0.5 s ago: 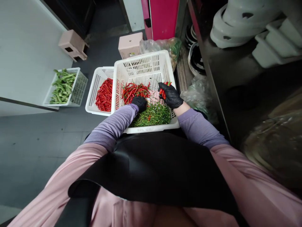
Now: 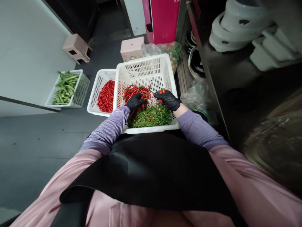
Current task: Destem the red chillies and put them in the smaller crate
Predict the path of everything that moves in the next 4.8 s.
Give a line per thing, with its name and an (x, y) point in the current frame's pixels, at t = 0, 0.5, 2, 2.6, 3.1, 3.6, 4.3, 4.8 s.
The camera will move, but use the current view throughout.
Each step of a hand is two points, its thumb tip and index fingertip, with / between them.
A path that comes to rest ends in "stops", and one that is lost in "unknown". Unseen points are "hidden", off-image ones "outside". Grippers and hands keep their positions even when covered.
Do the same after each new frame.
small handful of red chillies: (143, 100) (151, 102) (152, 107) (150, 103) (147, 104) (148, 107) (148, 111) (149, 106)
left hand: (147, 100)/(145, 99) (152, 93)/(150, 100) (159, 99)/(150, 106) (160, 102)/(158, 100) (156, 102)/(154, 96) (158, 104)/(153, 104) (158, 101)/(154, 104) (152, 91)/(151, 95)

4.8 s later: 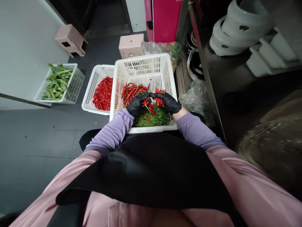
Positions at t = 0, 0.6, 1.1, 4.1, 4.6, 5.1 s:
bunch of red chillies: (159, 98) (153, 108) (156, 105) (156, 104) (155, 106) (158, 101)
small handful of red chillies: (149, 106) (147, 103) (142, 97) hidden hidden hidden
left hand: (152, 90)/(151, 94) (149, 91)/(147, 96) (138, 81)/(138, 88) (155, 101)/(156, 94) (151, 94)/(157, 91) (154, 103)/(153, 108)
right hand: (151, 92)/(152, 97) (146, 109)/(147, 106) (148, 107)/(150, 106) (147, 101)/(150, 100) (145, 105)/(146, 102) (151, 99)/(151, 97)

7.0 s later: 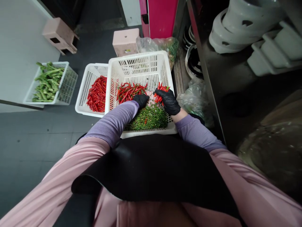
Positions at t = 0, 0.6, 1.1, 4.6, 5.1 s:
bunch of red chillies: (161, 93) (153, 106) (153, 109) hidden hidden
left hand: (147, 102)/(148, 100) (149, 98)/(148, 96) (150, 105)/(147, 100) (142, 122)/(144, 123) unknown
right hand: (153, 89)/(156, 90) (145, 107)/(145, 103) (145, 109)/(146, 107) (144, 88)/(147, 86) (141, 95)/(142, 95)

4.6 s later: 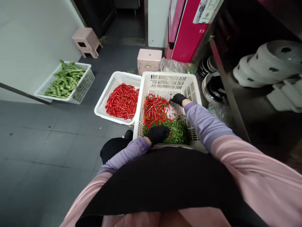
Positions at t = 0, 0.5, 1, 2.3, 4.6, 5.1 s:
right hand: (169, 101)/(171, 100) (164, 107)/(163, 107) unknown

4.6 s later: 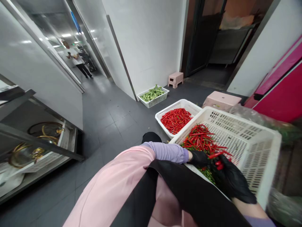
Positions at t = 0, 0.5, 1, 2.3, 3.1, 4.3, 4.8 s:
bunch of red chillies: hidden hidden (261, 163) (244, 157) (240, 157) (240, 159) (232, 158)

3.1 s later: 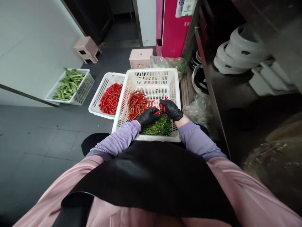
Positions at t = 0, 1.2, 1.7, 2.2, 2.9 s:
bunch of red chillies: (163, 107) (164, 108) (160, 112) (163, 106) (167, 101)
left hand: (162, 116)/(159, 114) (163, 109)/(160, 112) (160, 101)/(158, 95) (158, 101)/(160, 104) (161, 107)/(156, 116)
right hand: (156, 99)/(162, 104) (157, 98)/(163, 103) (150, 108)/(155, 109) (156, 101)/(158, 103) (157, 100)/(162, 101)

